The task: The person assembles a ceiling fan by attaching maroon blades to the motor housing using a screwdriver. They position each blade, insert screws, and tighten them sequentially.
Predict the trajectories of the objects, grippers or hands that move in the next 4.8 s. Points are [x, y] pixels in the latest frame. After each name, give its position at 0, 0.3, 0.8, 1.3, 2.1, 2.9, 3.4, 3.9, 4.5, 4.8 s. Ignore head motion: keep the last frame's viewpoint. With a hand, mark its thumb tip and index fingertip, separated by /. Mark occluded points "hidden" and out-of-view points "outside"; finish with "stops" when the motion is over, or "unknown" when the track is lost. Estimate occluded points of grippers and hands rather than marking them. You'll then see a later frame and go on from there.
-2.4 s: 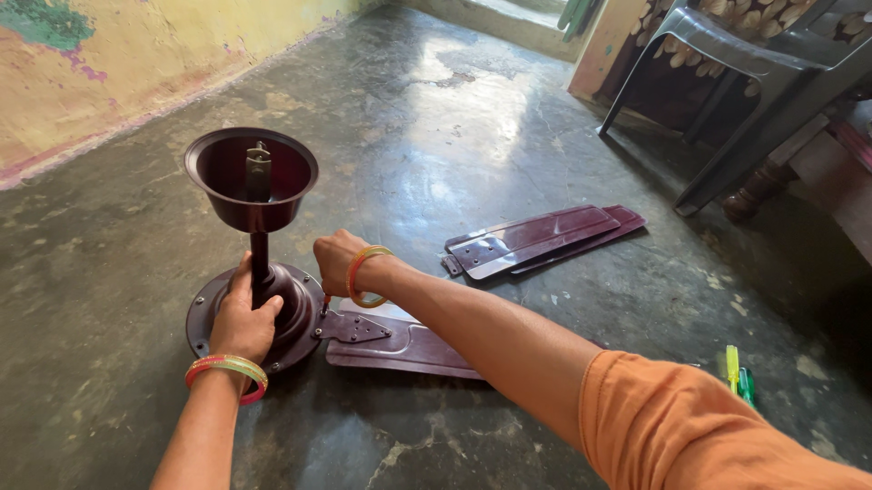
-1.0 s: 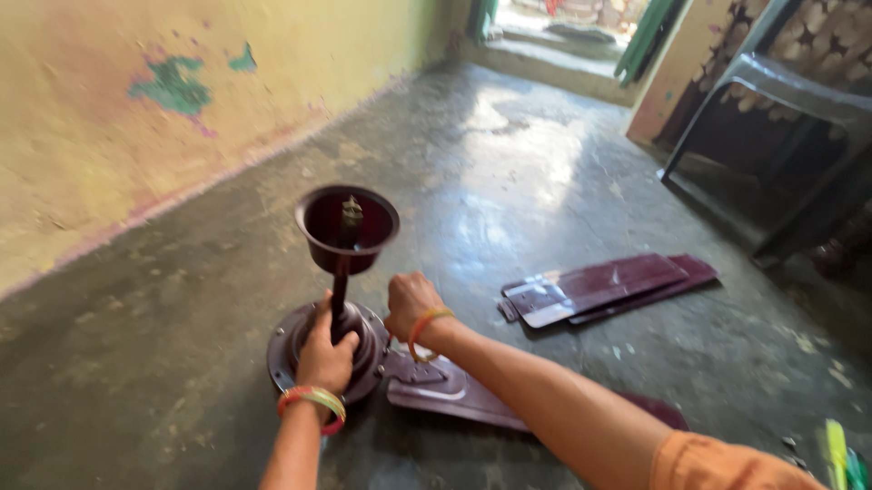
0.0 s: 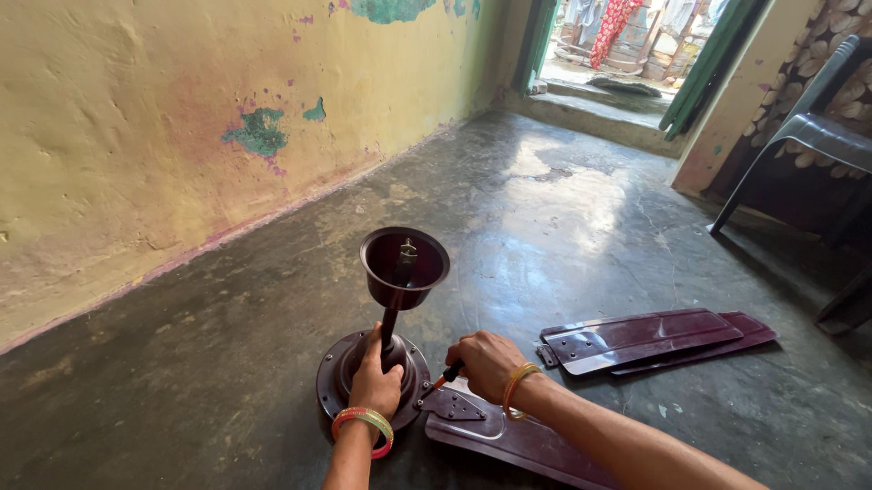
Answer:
black and orange screwdriver: [446, 377] [440, 384] [437, 382] [435, 383] [437, 389] [433, 387] [431, 386] [448, 374] [465, 363] [487, 386]
left hand: [395, 370]/[373, 320] [399, 368]/[374, 320] [399, 369]/[374, 322] [399, 372]/[374, 325] [400, 373]/[374, 326] [403, 376]/[378, 327] [402, 375]/[377, 325] [401, 374]/[375, 325] [396, 375]/[375, 335] [398, 376]/[373, 343]
right hand: [465, 372]/[454, 368] [460, 375]/[446, 372] [464, 375]/[445, 373] [450, 379]/[447, 380] [435, 388]/[445, 378] [424, 377]/[432, 374] [439, 389]/[433, 385] [431, 379]/[439, 383] [480, 372]/[487, 368] [499, 402]/[513, 400]

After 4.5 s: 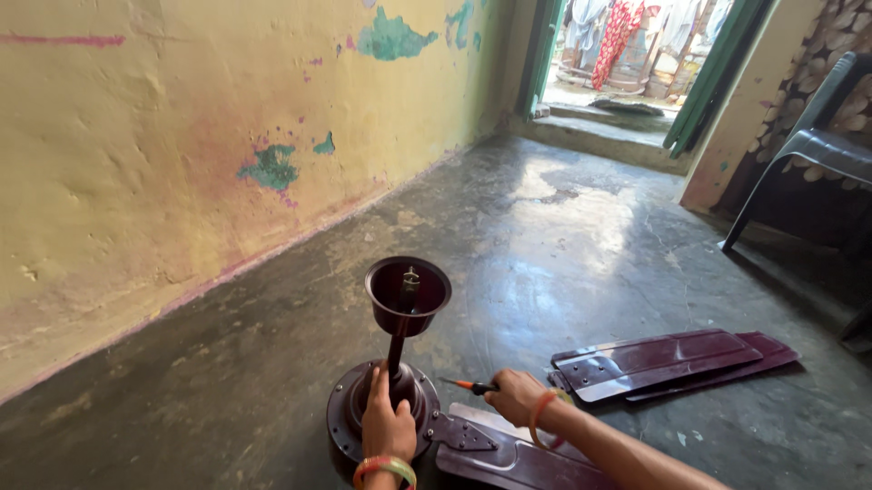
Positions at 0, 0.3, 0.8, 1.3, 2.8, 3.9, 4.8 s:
black and orange screwdriver: [471, 387] [495, 410] [485, 486] outside stops
maroon fan blade: [545, 467] [545, 467] [545, 467] [594, 485] [503, 326] [433, 305] [433, 305]
left hand: [401, 401]/[381, 361] [404, 402]/[379, 369] [413, 418]/[389, 385] [409, 397]/[377, 368] [407, 402]/[388, 362] [425, 434]/[388, 380] [499, 442]/[464, 409]
right hand: [486, 396]/[493, 392] [506, 427]/[520, 424] [495, 476]/[508, 480] [541, 489]/outside [495, 344]/[493, 349] [433, 389]/[427, 374] [630, 410]/[621, 410]

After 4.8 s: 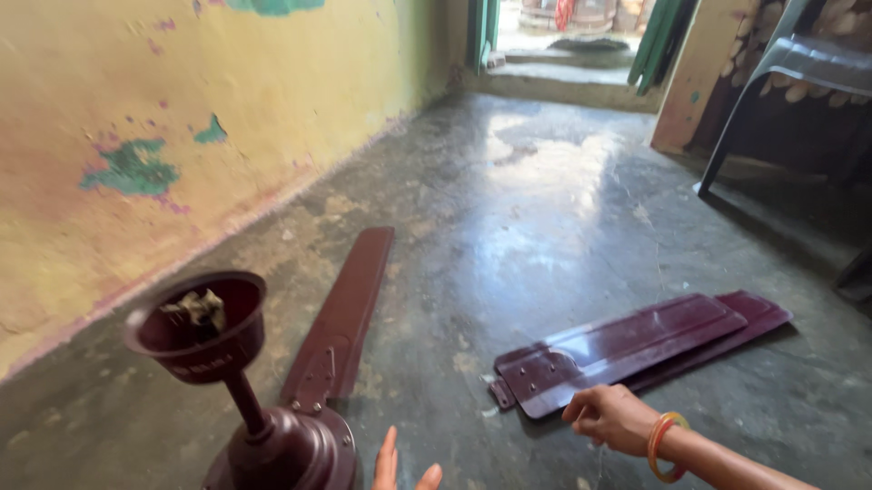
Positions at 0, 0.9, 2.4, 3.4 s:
maroon fan blade: [621, 350] [622, 336] [370, 426] outside
left hand: [432, 465]/[393, 427] [499, 456]/[487, 427] [262, 400]/[267, 381] outside
right hand: [579, 418]/[571, 416] [569, 388]/[550, 360] [455, 431]/[466, 428] outside

